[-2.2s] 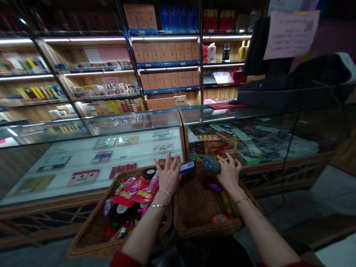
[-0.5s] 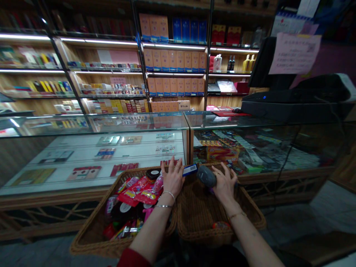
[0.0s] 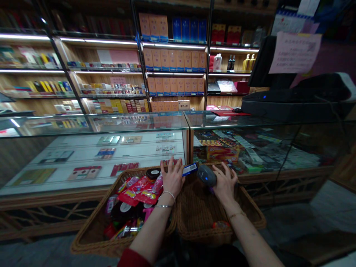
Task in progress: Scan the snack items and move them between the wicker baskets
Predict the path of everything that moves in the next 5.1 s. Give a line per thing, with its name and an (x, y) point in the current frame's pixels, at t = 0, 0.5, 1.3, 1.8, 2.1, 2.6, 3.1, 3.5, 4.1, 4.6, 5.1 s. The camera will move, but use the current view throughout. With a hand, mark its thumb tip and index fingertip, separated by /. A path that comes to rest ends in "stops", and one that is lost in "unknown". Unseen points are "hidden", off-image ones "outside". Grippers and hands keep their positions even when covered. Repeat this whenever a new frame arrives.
gray handheld barcode scanner: (207, 175) (207, 174) (204, 171) (196, 172) (189, 175) (184, 176) (182, 177) (189, 175) (211, 169) (216, 171) (219, 170)
blue snack bar: (189, 169) (189, 168) (185, 164) (175, 166) (163, 171) (137, 177) (122, 192) hidden hidden hidden hidden
left hand: (184, 176)/(186, 167) (185, 176)/(185, 168) (184, 172)/(180, 167) (173, 175)/(169, 171) (163, 179)/(158, 176) (137, 186)/(130, 184) (126, 190)/(113, 182) (145, 183)/(133, 172) (191, 178)/(185, 162) (205, 190)/(203, 177) (221, 226)/(226, 220)
right hand: (216, 179)/(211, 175) (216, 178)/(210, 174) (214, 176)/(208, 171) (206, 175)/(200, 171) (198, 176)/(193, 173) (193, 177)/(187, 174) (191, 179)/(186, 177) (199, 177)/(194, 174) (220, 174)/(215, 169) (225, 174)/(220, 170) (227, 173)/(222, 170)

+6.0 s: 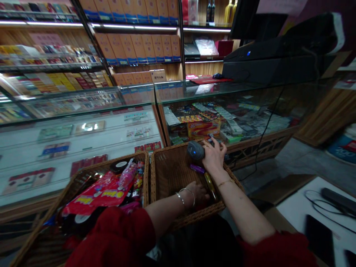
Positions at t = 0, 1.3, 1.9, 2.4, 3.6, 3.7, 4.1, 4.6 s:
gray handheld barcode scanner: (196, 151) (179, 157) (179, 163) (179, 163) (178, 165) (179, 165) (178, 163) (177, 161)
left hand: (202, 202)/(205, 201) (160, 166)/(152, 147) (160, 168)/(153, 148) (160, 169)/(155, 148) (160, 169)/(154, 149) (161, 169)/(154, 149) (162, 166)/(151, 150) (162, 165)/(150, 152)
right hand: (206, 153)/(200, 150) (191, 158)/(183, 154) (189, 165)/(181, 160) (189, 165)/(181, 160) (187, 165)/(180, 162) (188, 165)/(181, 161) (188, 163)/(181, 160) (188, 162)/(180, 158)

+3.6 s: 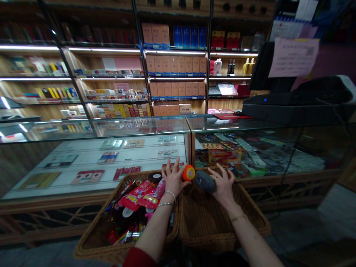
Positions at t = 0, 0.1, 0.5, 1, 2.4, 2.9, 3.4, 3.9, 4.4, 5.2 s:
gray handheld barcode scanner: (206, 182) (206, 182) (205, 180) (205, 178) (192, 184) (193, 184) (205, 178) (218, 174) (222, 173) (230, 168)
round orange candy container: (189, 173) (189, 173) (188, 173) (187, 172) (154, 182) (146, 189) stops
left hand: (189, 184)/(187, 165) (189, 183)/(187, 164) (191, 181)/(184, 165) (192, 179)/(183, 166) (156, 187)/(145, 174) (152, 185)/(136, 172) (175, 180)/(160, 164) (203, 184)/(192, 164) (207, 205)/(206, 184) (220, 198)/(219, 197)
right hand: (214, 183)/(208, 179) (214, 183)/(208, 179) (214, 182)/(208, 177) (215, 180)/(208, 176) (201, 185)/(195, 181) (202, 185)/(196, 181) (214, 181)/(208, 176) (228, 178)/(222, 173) (232, 179)/(226, 174) (237, 176)/(234, 170)

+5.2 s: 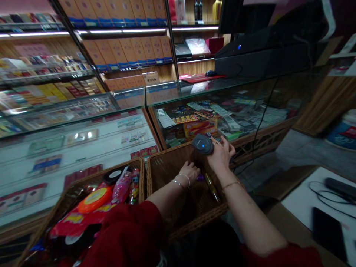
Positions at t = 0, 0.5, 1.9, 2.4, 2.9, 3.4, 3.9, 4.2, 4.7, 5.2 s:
gray handheld barcode scanner: (204, 145) (207, 143) (178, 167) (177, 171) stops
purple candy stick: (200, 178) (196, 172) (145, 169) (149, 169) (152, 168) stops
left hand: (197, 176)/(197, 175) (192, 170)/(194, 169) (146, 173)/(147, 163) (148, 174)/(151, 161) stops
right hand: (211, 152)/(207, 145) (213, 149)/(210, 143) (189, 168)/(181, 163) (190, 171)/(181, 166) (189, 171)/(181, 166) stops

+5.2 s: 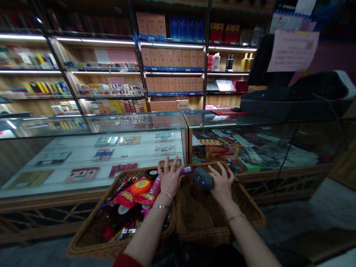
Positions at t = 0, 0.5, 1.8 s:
purple candy stick: (186, 170) (183, 169) (162, 199)
left hand: (182, 176)/(184, 167) (180, 175)/(180, 168) (158, 190)/(156, 179)

